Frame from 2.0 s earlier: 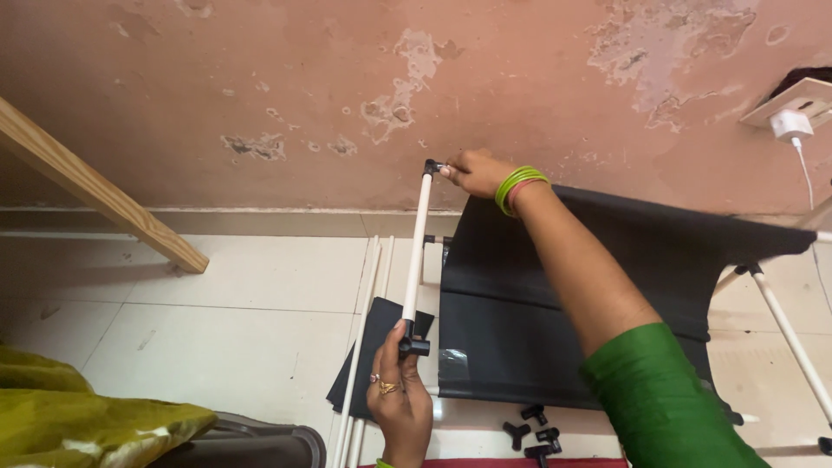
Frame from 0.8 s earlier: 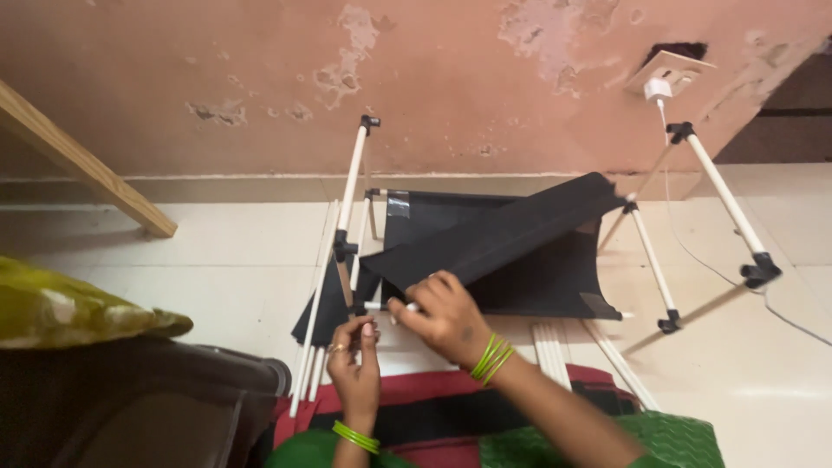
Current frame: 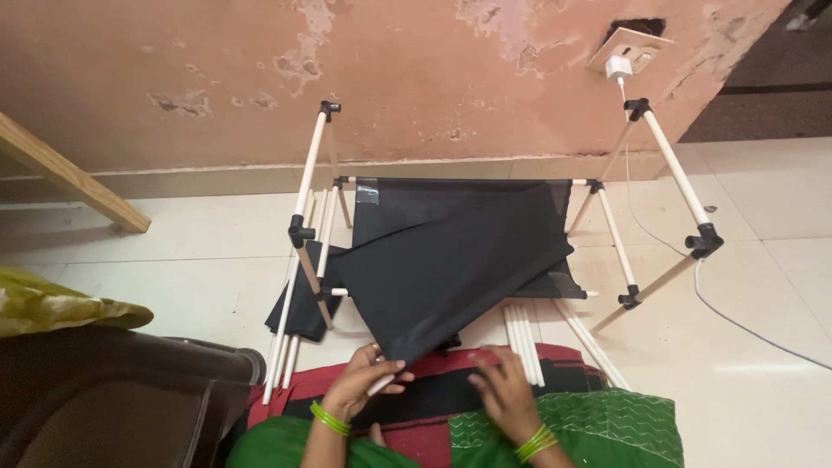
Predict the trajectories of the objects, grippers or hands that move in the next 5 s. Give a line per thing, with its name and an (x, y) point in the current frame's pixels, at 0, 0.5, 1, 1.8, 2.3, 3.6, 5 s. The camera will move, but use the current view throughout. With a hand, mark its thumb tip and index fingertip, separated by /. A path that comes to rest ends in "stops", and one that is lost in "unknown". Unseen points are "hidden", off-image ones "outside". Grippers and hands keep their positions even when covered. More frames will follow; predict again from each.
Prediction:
black fabric sheet: (442, 276) (452, 275) (462, 266) (466, 270) (494, 283) (499, 311) (493, 326)
long white rod: (382, 383) (500, 261) (635, 121) (298, 406) (327, 402) (257, 223) (288, 291)
left hand: (399, 360)/(401, 349) (367, 356)/(369, 371) (393, 392)/(405, 390) (353, 377)/(356, 352) (263, 455)/(265, 424) (239, 315)/(232, 300) (286, 304)/(277, 306)
right hand: (471, 378)/(472, 353) (503, 345)/(497, 331) (467, 307)/(473, 285) (487, 268)/(489, 252) (525, 277)/(529, 274) (523, 326)/(523, 323) (536, 337)/(540, 316)

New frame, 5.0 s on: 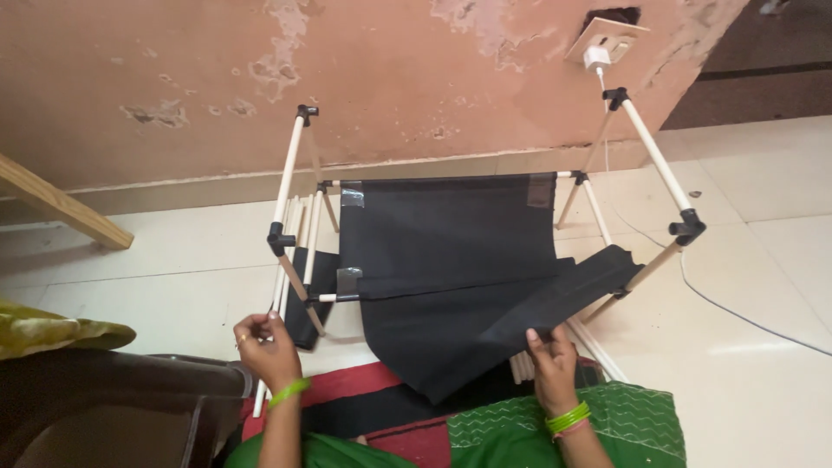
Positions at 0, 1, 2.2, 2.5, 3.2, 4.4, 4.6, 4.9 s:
black fabric sheet: (487, 325) (499, 301) (508, 318) (521, 320) (473, 353) (461, 313) (460, 314) (457, 324)
left hand: (275, 315)/(266, 317) (506, 374)/(500, 313) (390, 312)/(405, 300) (384, 323)/(405, 310) (392, 321)/(399, 309) (375, 324)/(373, 285) (371, 324)/(368, 290) (367, 325)/(369, 312)
right hand: (531, 333)/(534, 312) (491, 385)/(489, 364) (519, 352)/(520, 316) (522, 330)/(524, 299) (546, 318)/(544, 292) (551, 328)/(556, 290) (554, 338)/(548, 309) (560, 346)/(552, 332)

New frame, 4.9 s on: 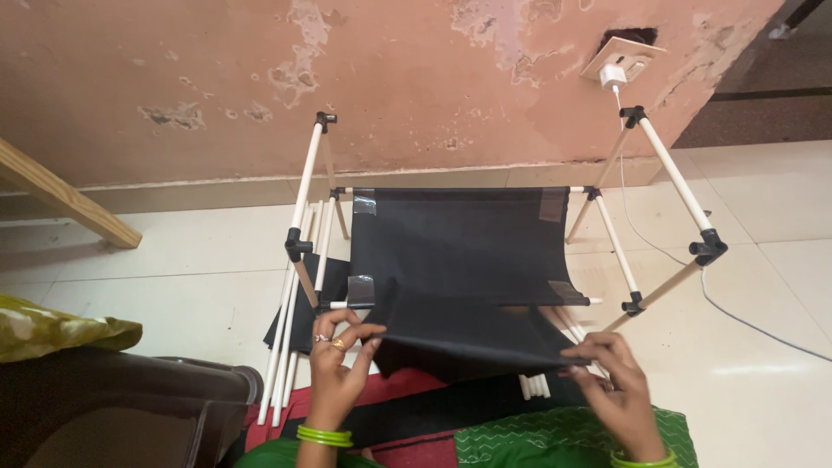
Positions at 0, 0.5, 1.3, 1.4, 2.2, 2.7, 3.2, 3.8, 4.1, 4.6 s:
black fabric sheet: (468, 341) (447, 388) (409, 401) (410, 406) (442, 370) (441, 387) (439, 395) (449, 362) (185, 308) (289, 316)
left hand: (376, 338)/(379, 325) (365, 336)/(369, 331) (403, 337)/(398, 323) (415, 337)/(406, 313) (417, 357)/(417, 346) (425, 379)/(423, 345) (423, 375)/(432, 369) (422, 365)/(412, 340) (195, 346)/(156, 344) (273, 303)/(258, 290)
right hand: (572, 366)/(563, 351) (555, 369)/(561, 317) (444, 433)/(451, 417) (439, 436)/(449, 422) (480, 384)/(510, 316) (487, 378)/(497, 368) (471, 398)/(489, 338) (479, 378)/(472, 361) (501, 366)/(488, 358) (513, 366)/(498, 370)

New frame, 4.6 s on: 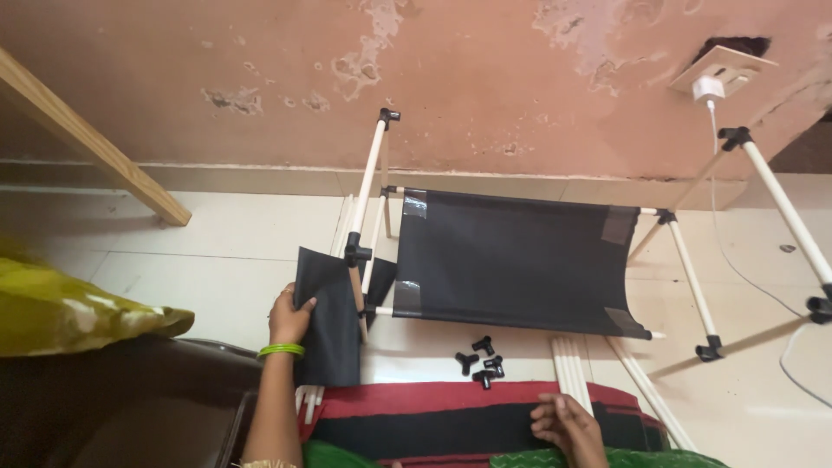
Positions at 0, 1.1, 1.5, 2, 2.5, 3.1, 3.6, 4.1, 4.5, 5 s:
short white rod: (368, 177) (368, 177) (368, 179) (374, 177) (367, 176) (365, 169) (367, 167) (373, 173) (383, 187) (392, 183)
short white rod: (356, 287) (359, 295) (357, 290) (364, 290) (358, 290) (361, 283) (360, 280) (361, 282) (373, 294) (382, 290)
black plastic connector: (355, 250) (355, 250) (356, 254) (366, 254) (358, 250) (358, 239) (357, 237) (361, 240) (375, 256) (388, 252)
left hand: (312, 301)/(298, 285) (366, 339)/(357, 308) (370, 317)/(366, 300) (368, 334)/(372, 325) (376, 333)/(376, 324) (377, 329)/(377, 318) (389, 306)/(370, 282) (389, 306)/(372, 283) (394, 316)/(381, 291) (398, 317)/(382, 292)
right hand: (559, 396)/(540, 397) (390, 307)/(393, 276) (336, 306)/(358, 274) (344, 282)/(347, 295) (335, 298)/(342, 313) (339, 284)/(341, 302) (408, 246)/(388, 241) (381, 173)/(396, 159) (373, 162)/(385, 173) (370, 155)/(390, 169)

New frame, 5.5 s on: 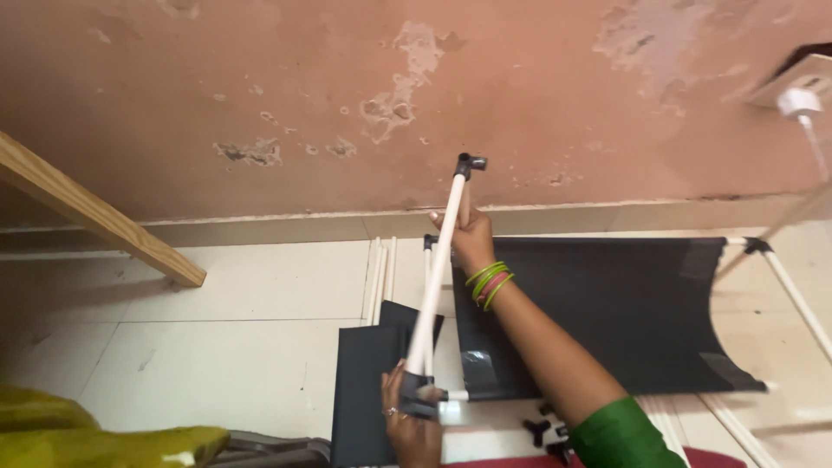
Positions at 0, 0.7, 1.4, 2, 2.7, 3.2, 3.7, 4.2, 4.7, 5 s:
short white rod: (438, 273) (589, 388) (601, 433) (571, 411) (549, 400) (553, 405) (556, 410) (597, 455) (596, 467) outside
short white rod: (465, 212) outside outside outside outside outside outside outside stops
short white rod: (429, 395) outside outside outside outside outside outside outside outside outside
black plastic connector: (468, 164) (741, 384) (746, 441) (681, 391) (650, 369) (656, 376) (661, 384) outside outside outside
black plastic connector: (416, 398) (483, 430) (496, 455) (474, 445) (459, 447) (460, 452) (463, 453) (500, 465) outside outside
left hand: (435, 392)/(408, 365) (504, 445)/(490, 407) (510, 451)/(510, 441) (488, 440)/(490, 433) (471, 442)/(473, 433) (473, 445)/(474, 435) (478, 447)/(478, 438) (523, 467)/(517, 455) outside/(519, 460) (518, 467)/(511, 459)
right hand: (436, 217)/(451, 229) (702, 430)/(685, 431) outside outside outside outside/(711, 465) (705, 467)/(711, 462) outside/(707, 452) outside/(692, 465) outside

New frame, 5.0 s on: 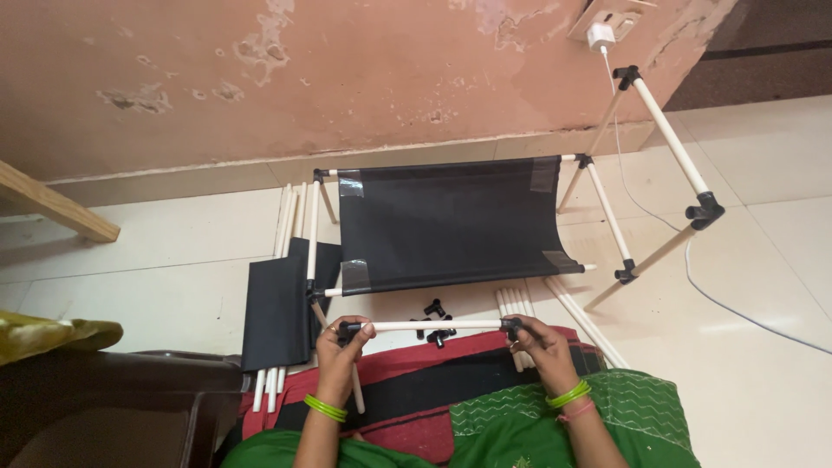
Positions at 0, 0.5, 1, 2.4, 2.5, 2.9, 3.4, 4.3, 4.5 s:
short white rod: (433, 325) (427, 322) (429, 330) (416, 298) (425, 308) (439, 327) (426, 337) (425, 345) (399, 339)
short white rod: (355, 377) (353, 383) (346, 379) (346, 374) (347, 373) (366, 369) (376, 366) (405, 367) (471, 330)
black plastic connector: (511, 326) (507, 320) (508, 329) (445, 327) stops
black plastic connector: (348, 330) (341, 328) (342, 329) (326, 323) (338, 324) (360, 317) (343, 315) (330, 317) (302, 319)
left hand: (370, 327)/(368, 323) (360, 321)/(360, 322) (361, 326)/(361, 324) (342, 315)/(345, 314) (355, 319)/(357, 315) (369, 322)/(369, 304) (347, 316)/(356, 307) (333, 318)/(347, 309) (303, 321)/(317, 310)
right hand: (518, 332)/(508, 319) (510, 337)/(508, 306) (511, 338)/(506, 319) (478, 319)/(472, 311) (508, 316)/(487, 310) (507, 338)/(498, 332) (469, 362)/(464, 341) (427, 380)/(427, 364) (495, 353)/(494, 340)

